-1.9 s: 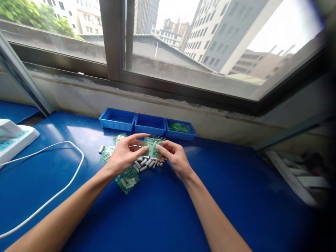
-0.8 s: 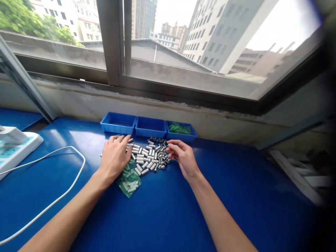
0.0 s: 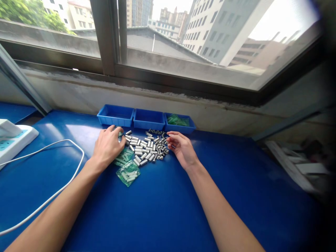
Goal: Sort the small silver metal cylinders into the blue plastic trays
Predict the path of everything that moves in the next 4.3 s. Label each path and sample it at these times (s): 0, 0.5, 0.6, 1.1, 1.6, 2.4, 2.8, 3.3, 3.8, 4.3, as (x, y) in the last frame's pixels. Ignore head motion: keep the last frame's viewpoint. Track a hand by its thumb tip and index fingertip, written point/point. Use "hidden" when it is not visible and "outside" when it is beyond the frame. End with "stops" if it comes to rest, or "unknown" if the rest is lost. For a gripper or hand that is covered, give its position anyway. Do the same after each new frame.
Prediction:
small green plastic bag of parts: (120, 137) (131, 123) (143, 130) (154, 143) (159, 134) (177, 118) stops
small green plastic bag of parts: (106, 150) (106, 150) (106, 150) (106, 150) (106, 150) hidden hidden hidden (120, 133) (151, 140)
left hand: (124, 135)/(124, 132) (128, 127)/(133, 126) (139, 132)/(141, 131) (151, 141)/(147, 135) (143, 136)/(143, 134) (132, 139)/(124, 134) (132, 144)/(126, 131) (125, 157)/(130, 133) (121, 134)/(130, 122) (146, 137)/(142, 133)
right hand: (170, 134)/(169, 133) (170, 133)/(167, 133) (166, 135)/(163, 132) (156, 147)/(157, 147) (166, 134)/(166, 135) (171, 134)/(169, 133) (172, 134)/(170, 133) (172, 134)/(170, 133) (171, 134)/(169, 133) (156, 142)/(155, 136)

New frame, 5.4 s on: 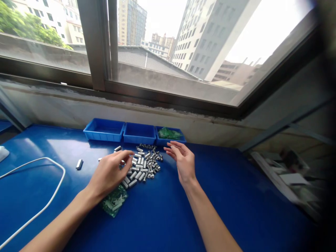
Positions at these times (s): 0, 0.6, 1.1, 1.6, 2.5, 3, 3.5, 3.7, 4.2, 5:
small green plastic bag of parts: (114, 201) (114, 201) (114, 201) (119, 183) (140, 160) (147, 153) (163, 138) (158, 148) (160, 147) (168, 134)
small green plastic bag of parts: (105, 190) (105, 190) (105, 190) (105, 190) (105, 190) (105, 190) (105, 190) (105, 190) (105, 190) (109, 183)
left hand: (131, 158)/(134, 155) (129, 152)/(126, 144) (122, 142)/(131, 145) (120, 145)/(122, 150) (134, 162)/(134, 166) (132, 161)/(130, 166) (131, 163)/(130, 166) (130, 162)/(129, 167) (131, 163)/(128, 169) (122, 173)/(121, 168)
right hand: (171, 144)/(172, 141) (158, 151)/(156, 150) (141, 170)/(140, 167) (116, 196)/(120, 179) (141, 162)/(144, 150) (152, 152)/(153, 151) (168, 146)/(171, 138) (168, 147)/(167, 145) (165, 149)/(163, 148) (165, 149)/(163, 146)

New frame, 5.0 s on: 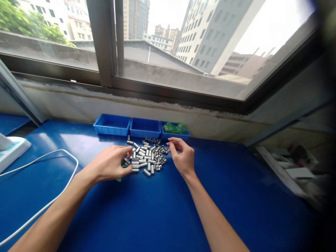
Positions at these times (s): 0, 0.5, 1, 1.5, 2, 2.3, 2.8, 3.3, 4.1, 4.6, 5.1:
small green plastic bag of parts: (123, 168) (124, 165) (128, 154) (142, 157) (147, 152) (146, 153) (179, 131) (175, 144) (179, 148) (175, 128) (171, 128)
left hand: (130, 164)/(129, 160) (123, 169)/(131, 160) (128, 148)/(133, 142) (138, 155)/(143, 144) (147, 156)/(146, 151) (144, 150)/(142, 143) (140, 151)/(140, 150) (140, 152)/(141, 151) stops
right hand: (170, 143)/(168, 140) (156, 153)/(152, 151) (156, 150)/(153, 147) (150, 158)/(150, 149) (152, 154)/(154, 148) (151, 156)/(152, 149) (180, 135)/(185, 128) (171, 141)/(170, 134) (179, 150)/(176, 142) (176, 127)/(177, 123) (171, 131)/(172, 124)

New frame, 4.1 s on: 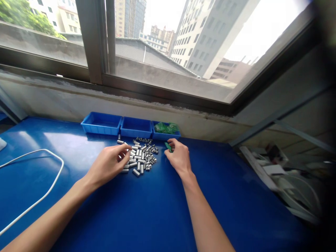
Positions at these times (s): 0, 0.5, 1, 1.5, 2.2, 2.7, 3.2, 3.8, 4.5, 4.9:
small green plastic bag of parts: (169, 147) (166, 128) (162, 127) (160, 127) (165, 129) stops
small silver metal cylinder: hidden hidden hidden hidden hidden hidden (137, 171) (137, 171) (141, 162) (142, 161)
left hand: (130, 153)/(132, 152) (129, 153)/(132, 150) (130, 154)/(133, 152) (130, 153)/(134, 151) (126, 147)/(126, 138) (126, 147)/(125, 138) (121, 141)/(123, 136) (123, 148)/(124, 138) (126, 151)/(129, 142) (128, 151)/(133, 142)
right hand: (169, 150)/(167, 141) (167, 127)/(168, 123) (162, 130)/(164, 123) (161, 129)/(159, 125) (153, 137)/(155, 138) unknown

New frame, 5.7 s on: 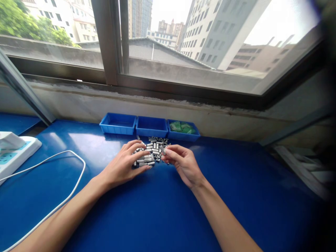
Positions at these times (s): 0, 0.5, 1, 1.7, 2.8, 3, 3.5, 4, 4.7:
small silver metal cylinder: (163, 150) (152, 156) (158, 127) (151, 124) stops
small silver screw: hidden hidden hidden (171, 161) (157, 149) (154, 151) (133, 129) (126, 125) (126, 125)
left hand: (149, 167)/(152, 154) (149, 159)/(151, 156) (149, 162)/(153, 159) (151, 164)/(155, 159) (151, 157)/(153, 148) (151, 157)/(154, 149) (133, 132)/(134, 130) (138, 141)/(141, 137) (148, 155)/(152, 154)
right hand: (165, 151)/(165, 150) (155, 156)/(153, 155) (159, 124)/(159, 124) (173, 159)/(173, 161) (161, 149)/(162, 148) (159, 150)/(159, 149) (159, 147)/(157, 151) (169, 150)/(168, 151) (172, 163)/(169, 162)

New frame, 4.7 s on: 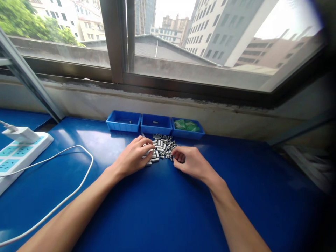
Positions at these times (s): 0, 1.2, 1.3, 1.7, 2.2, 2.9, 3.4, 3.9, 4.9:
small silver screw: (172, 157) (156, 149) (151, 142) (130, 119) hidden hidden hidden hidden hidden
small silver screw: hidden hidden hidden hidden (167, 156) (170, 150) (162, 150) (127, 122) hidden
left hand: (153, 151)/(156, 151) (155, 150)/(157, 148) (151, 145)/(152, 142) (130, 120)/(131, 118) (146, 145)/(151, 141) (152, 150)/(158, 146) (161, 153)/(164, 150) (127, 122)/(127, 121) (156, 153)/(159, 147)
right hand: (176, 159)/(173, 159) (164, 157)/(168, 156) (165, 157)/(169, 157) (170, 159)/(171, 159) (170, 157)/(172, 155) (171, 151)/(173, 149) (165, 149)/(171, 149) (173, 150)/(173, 151) (168, 148)/(170, 147)

